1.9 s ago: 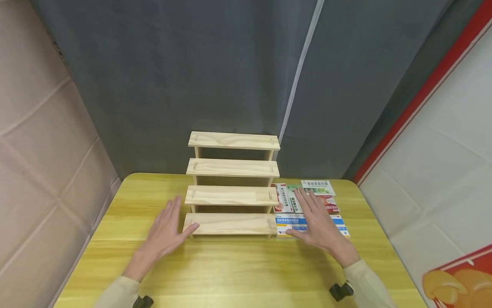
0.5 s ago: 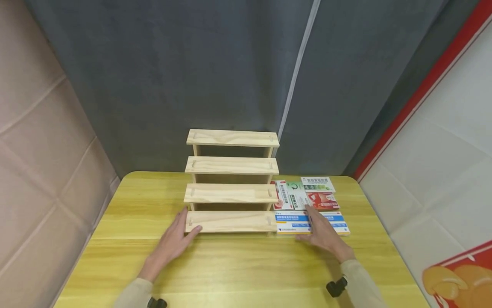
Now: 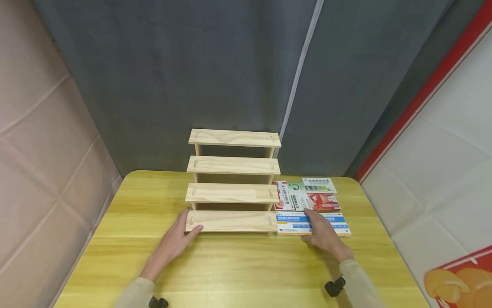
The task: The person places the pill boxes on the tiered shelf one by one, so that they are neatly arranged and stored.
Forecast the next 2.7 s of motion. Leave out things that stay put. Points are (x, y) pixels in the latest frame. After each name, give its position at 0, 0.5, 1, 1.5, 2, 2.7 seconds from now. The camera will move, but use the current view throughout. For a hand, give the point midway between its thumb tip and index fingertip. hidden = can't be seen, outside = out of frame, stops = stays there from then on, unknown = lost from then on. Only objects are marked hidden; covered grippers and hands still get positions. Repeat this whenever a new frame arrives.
blue and white pill box: (295, 222) (295, 223) (298, 218) (301, 206) (303, 196) (297, 179)
right hand: (304, 225) (303, 226) (309, 222) (313, 214) (313, 205) (307, 188)

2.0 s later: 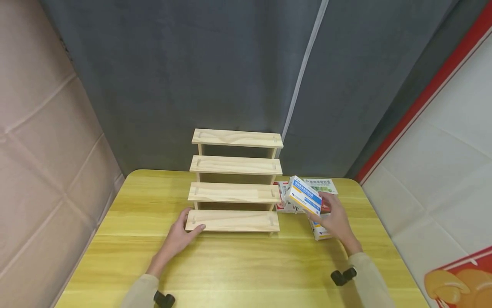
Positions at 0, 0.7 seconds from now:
blue and white pill box: (304, 196) (300, 180)
right hand: (314, 206) (309, 188)

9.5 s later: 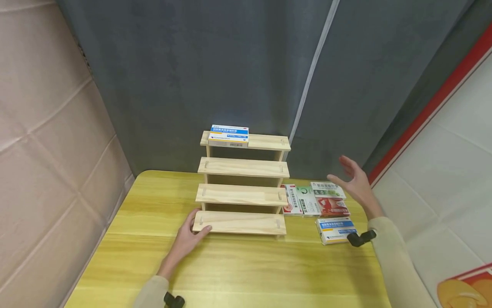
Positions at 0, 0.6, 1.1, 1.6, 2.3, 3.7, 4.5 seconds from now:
right hand: (338, 167) (343, 179) (348, 190) (348, 200) (346, 215) (346, 235) (350, 237)

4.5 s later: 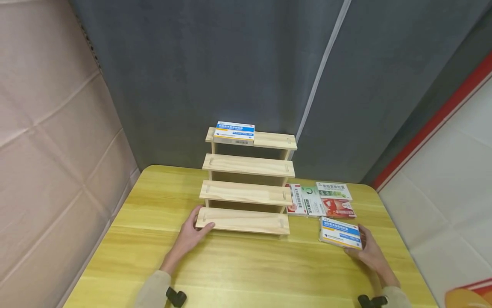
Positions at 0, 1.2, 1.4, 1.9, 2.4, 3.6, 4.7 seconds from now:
blue and white pill box: (341, 234) (337, 233) (336, 231) (337, 215) (334, 202) (329, 170) (307, 153)
right hand: (355, 240) (351, 240) (351, 237) (351, 224) (348, 211) (341, 178) (322, 161)

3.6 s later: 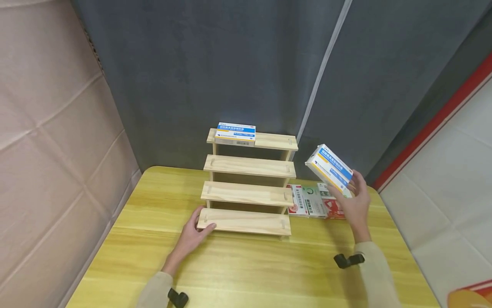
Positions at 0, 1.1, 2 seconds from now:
blue and white pill box: (331, 170) (308, 153) (289, 145)
right hand: (342, 179) (323, 162) (305, 148)

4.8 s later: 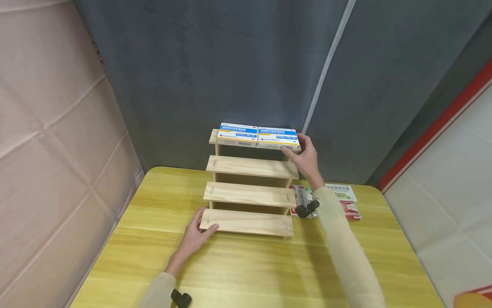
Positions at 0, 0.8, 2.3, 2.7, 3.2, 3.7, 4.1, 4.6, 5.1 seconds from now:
red and white pill box: (298, 199) (298, 199) (298, 199) (298, 199) (298, 199) (299, 200) (299, 200) (298, 201) (309, 193)
right hand: (290, 141) (310, 148) (315, 184) (309, 192) (305, 201) (301, 207) (301, 209) (300, 216) (315, 204)

